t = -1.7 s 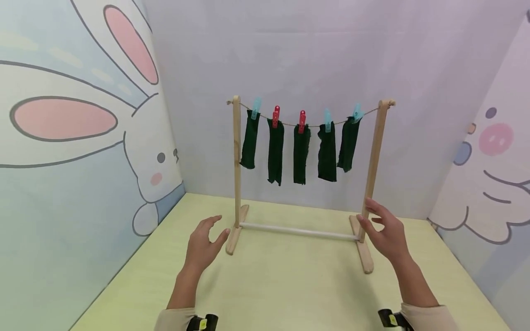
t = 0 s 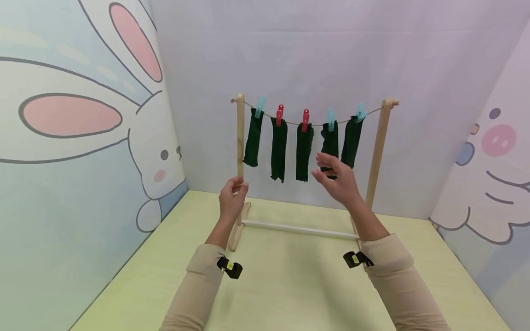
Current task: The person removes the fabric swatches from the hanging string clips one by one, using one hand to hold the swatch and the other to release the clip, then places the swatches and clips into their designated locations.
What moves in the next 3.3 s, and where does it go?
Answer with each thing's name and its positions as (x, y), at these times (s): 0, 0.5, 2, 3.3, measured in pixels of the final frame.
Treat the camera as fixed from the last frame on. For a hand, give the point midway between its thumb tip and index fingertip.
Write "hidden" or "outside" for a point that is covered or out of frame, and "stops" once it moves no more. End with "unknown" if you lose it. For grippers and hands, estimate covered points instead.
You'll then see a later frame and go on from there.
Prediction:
left hand: (244, 181) (248, 173) (250, 161) unknown
right hand: (317, 163) (311, 151) (290, 116) unknown

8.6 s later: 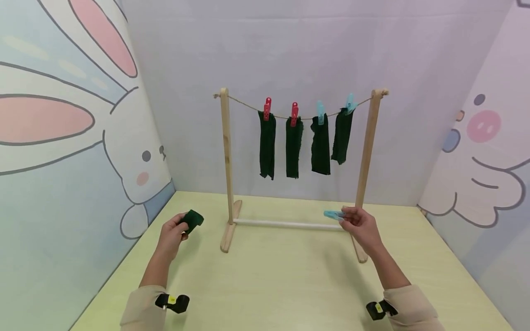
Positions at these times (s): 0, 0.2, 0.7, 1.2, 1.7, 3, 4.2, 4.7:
dark green fabric swatch: (192, 220) (193, 220) (189, 226) (184, 236) (181, 243) (176, 250) (165, 258) (165, 258)
light blue clothespin: (334, 215) (335, 218) (341, 224) (341, 226) (343, 232) (338, 237) stops
left hand: (188, 224) (187, 223) (182, 228) (172, 241) (165, 252) (160, 268) (182, 246) (194, 235)
right hand: (345, 219) (346, 223) (351, 229) (351, 231) (352, 237) (349, 241) (338, 224) (332, 208)

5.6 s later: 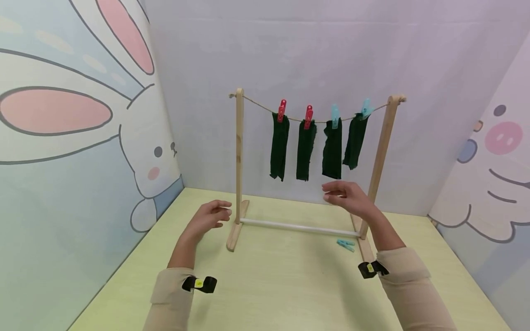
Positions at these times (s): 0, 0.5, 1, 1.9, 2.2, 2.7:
left hand: (229, 211) (250, 193) (265, 178) (272, 159) (275, 166) (270, 173)
right hand: (325, 194) (315, 185) (311, 176) (306, 157) (308, 148) (308, 120)

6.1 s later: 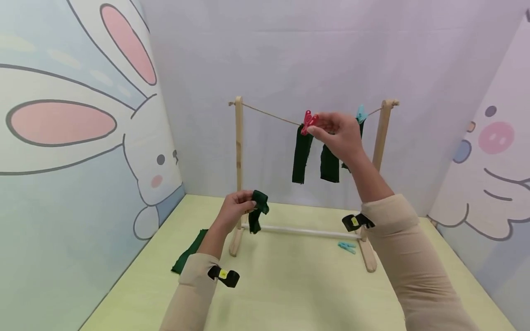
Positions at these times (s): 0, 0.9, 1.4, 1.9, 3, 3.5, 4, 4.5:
dark green fabric swatch: (258, 208) (255, 223) (248, 225) (238, 223) (225, 218) (224, 216) (217, 226) (214, 234)
red clothespin: (311, 123) (327, 168) (330, 189) (339, 207) (342, 230) (343, 239) (345, 242) (349, 246)
left hand: (256, 201) (248, 218) (241, 221) (231, 219) (217, 214) (216, 212) (206, 225) (202, 238)
right hand: (316, 121) (332, 164) (337, 185) (346, 205) (349, 231) (351, 244) (353, 248) (358, 252)

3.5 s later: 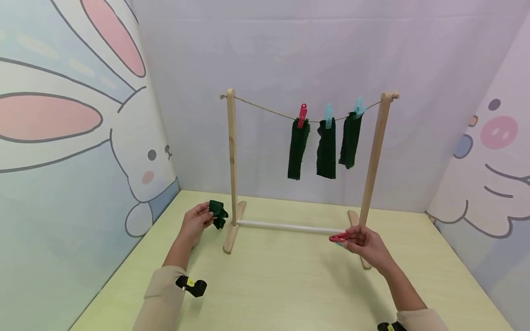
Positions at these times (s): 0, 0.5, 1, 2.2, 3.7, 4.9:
dark green fabric swatch: (218, 213) (210, 224) (207, 232) (207, 244) (195, 254) (198, 249)
red clothespin: (340, 237) (342, 241) (345, 244) (348, 253) (344, 255) (344, 258)
left hand: (209, 210) (200, 223) (195, 236) (196, 255) (172, 275) (190, 266)
right hand: (348, 243) (349, 246) (355, 250) (357, 259) (357, 262) (360, 240)

